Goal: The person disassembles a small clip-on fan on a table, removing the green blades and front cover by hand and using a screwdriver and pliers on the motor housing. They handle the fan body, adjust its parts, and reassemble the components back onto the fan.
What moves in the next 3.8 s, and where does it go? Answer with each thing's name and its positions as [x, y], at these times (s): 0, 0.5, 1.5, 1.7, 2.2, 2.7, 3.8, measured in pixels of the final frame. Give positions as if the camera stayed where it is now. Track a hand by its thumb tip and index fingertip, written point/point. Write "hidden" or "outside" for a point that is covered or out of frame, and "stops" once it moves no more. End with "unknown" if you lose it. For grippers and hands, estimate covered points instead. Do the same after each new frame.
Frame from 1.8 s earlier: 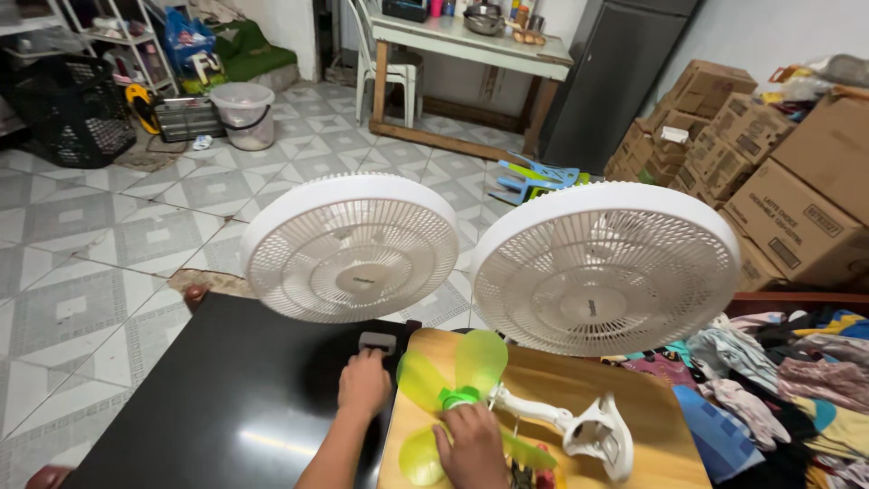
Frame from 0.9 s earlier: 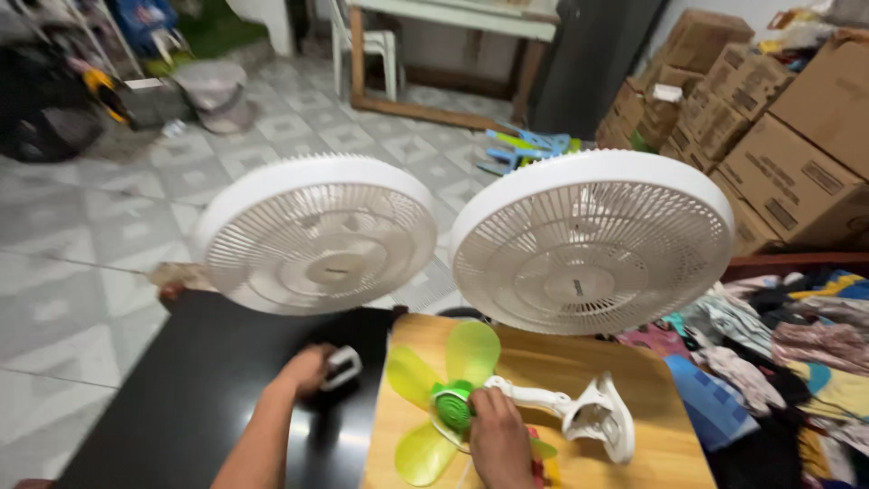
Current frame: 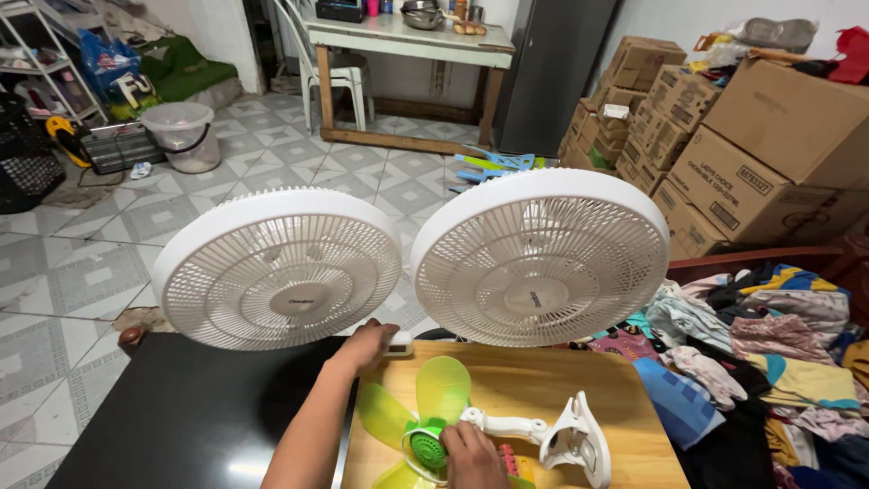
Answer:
green and white clip-on fan: [432, 443] [435, 440] [434, 439] [432, 435] [423, 472] [376, 486] [428, 459]
left hand: [391, 340]/[406, 320] [415, 453]/[410, 414] outside/[441, 488] [453, 487]/outside outside/[467, 477] outside/[426, 463] outside/[455, 471]
right hand: [453, 456]/[447, 441] [471, 462]/[473, 443] [506, 433]/[495, 414] [509, 434]/[501, 415] [504, 482]/[489, 445] outside/[456, 457] [496, 476]/[489, 442]

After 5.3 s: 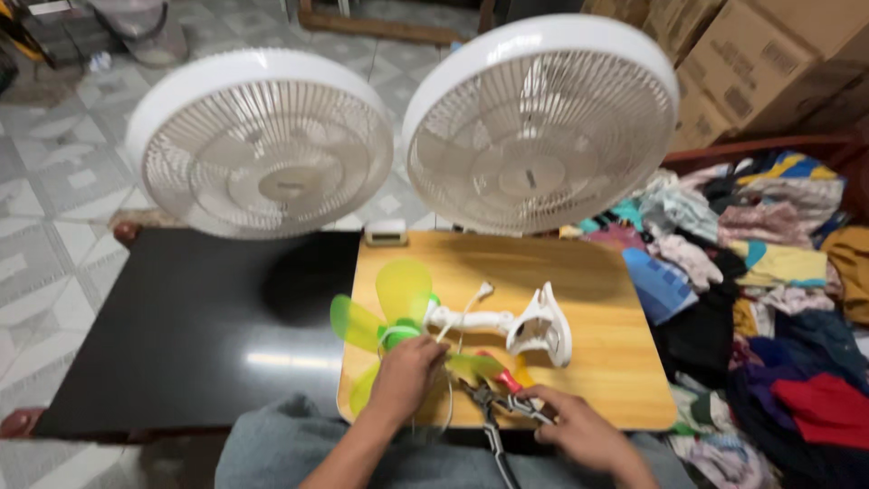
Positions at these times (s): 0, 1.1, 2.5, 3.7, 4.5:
green and white clip-on fan: [406, 336] [405, 351] [398, 353] [405, 352] [409, 346]
red-handled screwdriver: [513, 384] [624, 325] [536, 248] [608, 284] [627, 277]
black and grey pliers: [492, 412] [602, 321] [586, 312] stops
left hand: [444, 363]/[445, 351] [438, 381]/[441, 375] [506, 329]/[516, 315] [538, 333]/[541, 307] [419, 349]/[411, 320]
right hand: [542, 436]/[521, 400] [616, 357]/[621, 333] [544, 296]/[527, 300] [594, 327]/[595, 331] [621, 314]/[641, 289]

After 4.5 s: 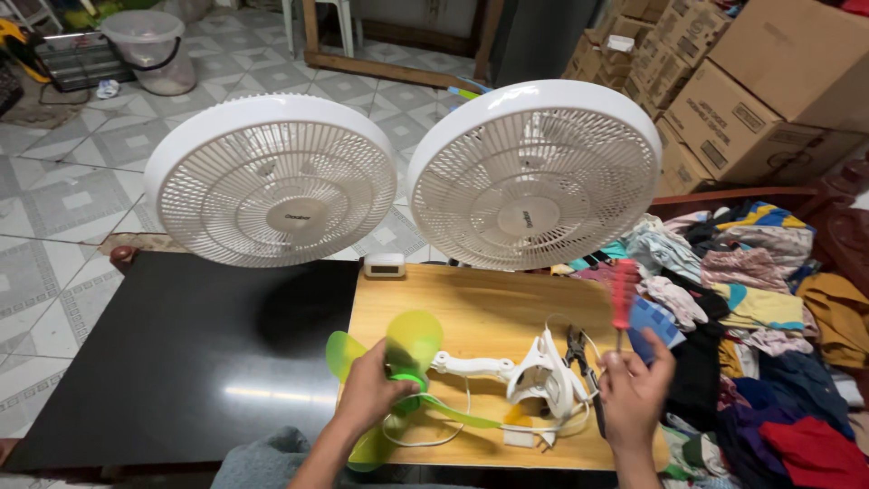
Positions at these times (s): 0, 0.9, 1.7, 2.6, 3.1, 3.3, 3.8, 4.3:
green and white clip-on fan: [407, 383] [416, 380] [414, 354] [515, 340] [447, 376] stops
red-handled screwdriver: [621, 319] [544, 348] [521, 341] [524, 358] [526, 375] stops
left hand: [417, 387]/[410, 356] [412, 390]/[410, 372] [405, 336]/[392, 312] [527, 308]/[516, 274] [435, 393]/[424, 374] [435, 406]/[425, 383] [447, 400]/[433, 376] [453, 416]/[436, 376]
right hand: [615, 355]/[634, 331] [518, 374]/[513, 354] [537, 358]/[523, 343] [515, 344]/[514, 320] [490, 391]/[480, 381] [494, 395]/[488, 389] [449, 414]/[430, 342] [456, 410]/[442, 350]

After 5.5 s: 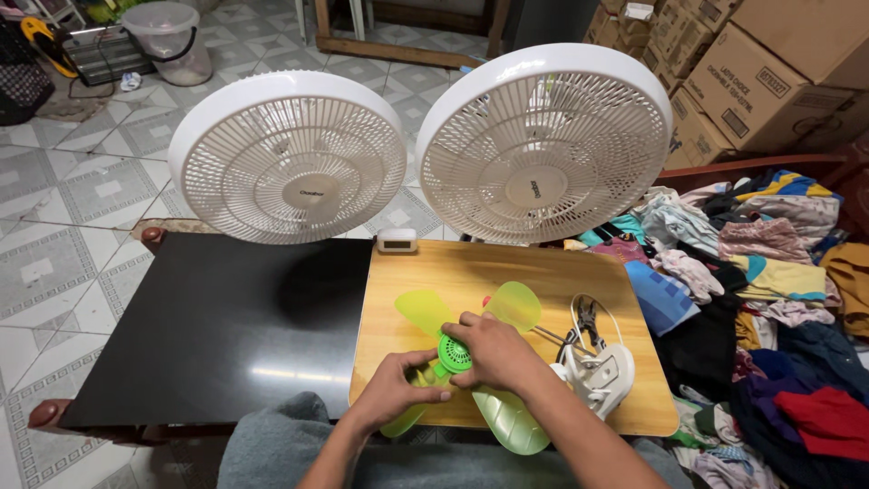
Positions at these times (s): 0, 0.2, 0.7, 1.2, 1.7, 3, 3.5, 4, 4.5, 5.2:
green and white clip-on fan: [456, 352] [456, 352] [491, 341] [473, 346] [461, 344] [459, 361] [461, 365] [463, 362] [465, 358] [457, 365]
translucent green fan blade: [406, 413] [409, 417] [381, 403] [405, 374] [385, 372] [332, 382] stops
translucent green fan blade: [512, 307] [510, 306] [542, 299] [528, 299] [513, 297] [506, 301] [500, 299] [497, 296] [495, 291] [488, 294]
left hand: [446, 398]/[447, 353] [453, 394]/[448, 352] [413, 405]/[418, 350] [408, 354]/[396, 319] [372, 353]/[381, 334] [435, 322]/[443, 330] [429, 326]/[438, 342] [424, 322]/[437, 335] [422, 319]/[436, 333] [401, 322]/[423, 308]
right hand: [460, 384]/[446, 328] [460, 384]/[445, 329] [484, 371]/[474, 321] [471, 377]/[457, 319] [457, 379]/[447, 317] [464, 389]/[450, 332] [460, 397]/[448, 343] [467, 390]/[446, 341] [472, 384]/[446, 337] [463, 395]/[440, 336]

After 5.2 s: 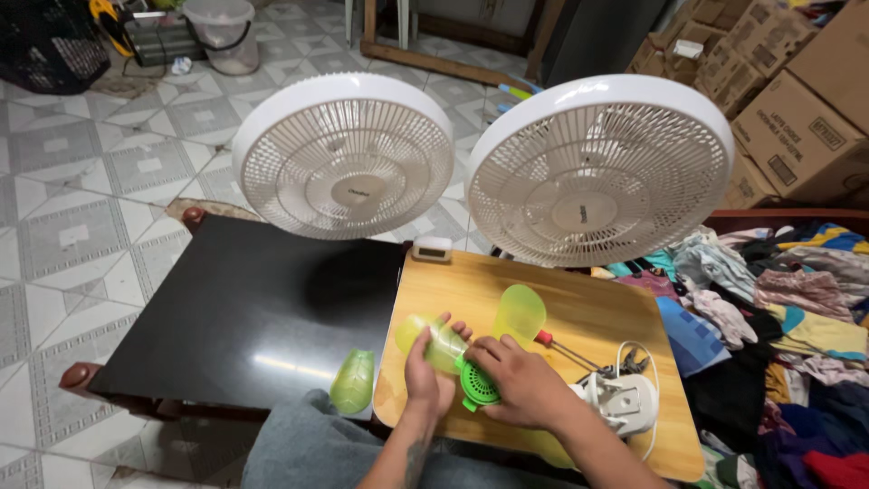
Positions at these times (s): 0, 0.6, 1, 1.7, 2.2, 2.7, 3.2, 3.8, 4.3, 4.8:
translucent green fan blade: [519, 314] [521, 321] [513, 319] [512, 321] [521, 322] [535, 329] [542, 335] [545, 344] stops
left hand: [426, 331]/[448, 319] [419, 329]/[446, 322] [410, 336]/[438, 327] [407, 337]/[435, 328] [428, 336]/[451, 323] [498, 386]/[484, 352] [487, 390]/[472, 357] [490, 394]/[479, 367] stops
right hand: [484, 413]/[468, 351] [481, 421]/[469, 358] [482, 421]/[466, 360] [481, 420]/[465, 361] [489, 420]/[477, 363] [487, 420]/[480, 355] [502, 369]/[483, 348] [503, 390]/[479, 362] stops

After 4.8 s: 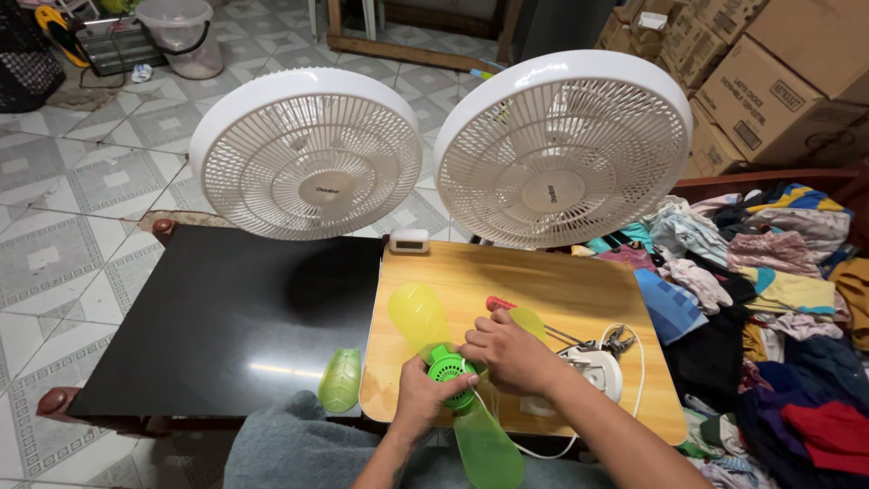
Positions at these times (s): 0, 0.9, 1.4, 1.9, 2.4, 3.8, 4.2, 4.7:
green and white clip-on fan: [451, 372] [452, 373] [432, 365] [439, 375] [454, 371] [459, 398] [464, 400] [468, 402]
translucent green fan blade: [524, 325] [533, 333] [518, 318] [486, 330] [487, 345] hidden hidden hidden
left hand: [474, 380]/[460, 355] [471, 381]/[458, 357] [451, 371]/[437, 341] [439, 359]/[440, 343] [469, 375]/[452, 337] [480, 401]/[470, 380] [487, 399]/[475, 376] [492, 405]/[480, 379]
right hand: [487, 368]/[459, 353] [491, 353]/[464, 340] [506, 303]/[498, 269] [493, 310]/[469, 292] [458, 305]/[450, 303] [466, 334]/[468, 335] [475, 336]/[477, 335] [481, 333]/[480, 332]

